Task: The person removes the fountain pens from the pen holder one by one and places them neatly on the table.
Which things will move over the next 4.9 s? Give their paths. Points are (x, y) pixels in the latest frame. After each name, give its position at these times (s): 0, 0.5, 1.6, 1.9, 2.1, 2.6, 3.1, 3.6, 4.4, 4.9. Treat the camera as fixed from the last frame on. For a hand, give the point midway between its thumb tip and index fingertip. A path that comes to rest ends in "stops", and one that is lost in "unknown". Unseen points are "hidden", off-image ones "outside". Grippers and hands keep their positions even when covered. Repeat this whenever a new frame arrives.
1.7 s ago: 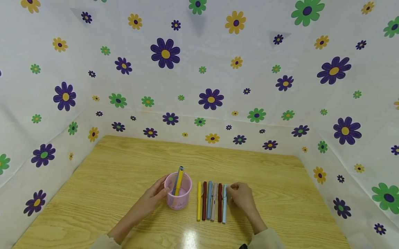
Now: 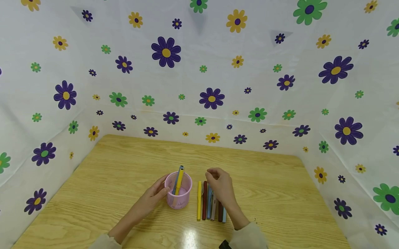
yellow fountain pen: (180, 181) (180, 181) (182, 182) (184, 180) (187, 177) (202, 169) (215, 166) (227, 169) (239, 180) (241, 188)
right hand: (207, 171) (190, 171) (186, 171) (189, 167) (194, 164) (209, 156) (222, 154) (234, 156) (243, 164) (244, 171)

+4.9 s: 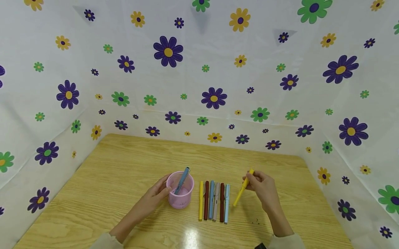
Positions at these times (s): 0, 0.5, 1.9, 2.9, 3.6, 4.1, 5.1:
yellow fountain pen: (243, 188) (243, 194) (235, 203) (232, 206) stops
right hand: (246, 171) (246, 177) (236, 186) (235, 186) (235, 178) (225, 173) (199, 168)

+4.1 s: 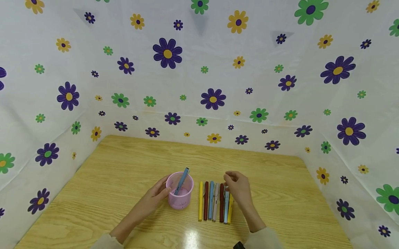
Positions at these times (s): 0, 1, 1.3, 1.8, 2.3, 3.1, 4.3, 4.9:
steel blue fountain pen: (182, 181) (182, 181) (182, 181) (181, 182) (186, 177) (216, 162) (240, 173) (249, 181)
right hand: (225, 173) (198, 169) (191, 169) (185, 172) (195, 164) (225, 153) (247, 158) (255, 166)

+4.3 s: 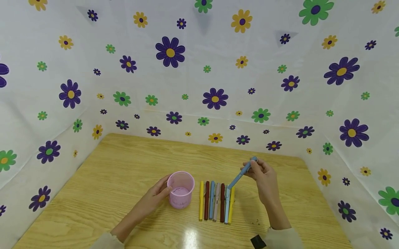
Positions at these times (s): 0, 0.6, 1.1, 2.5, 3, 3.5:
steel blue fountain pen: (242, 173) (251, 181) (252, 188) (240, 203) (239, 206) (238, 208)
right hand: (249, 159) (256, 166) (256, 171) (243, 184) (241, 187) (241, 188)

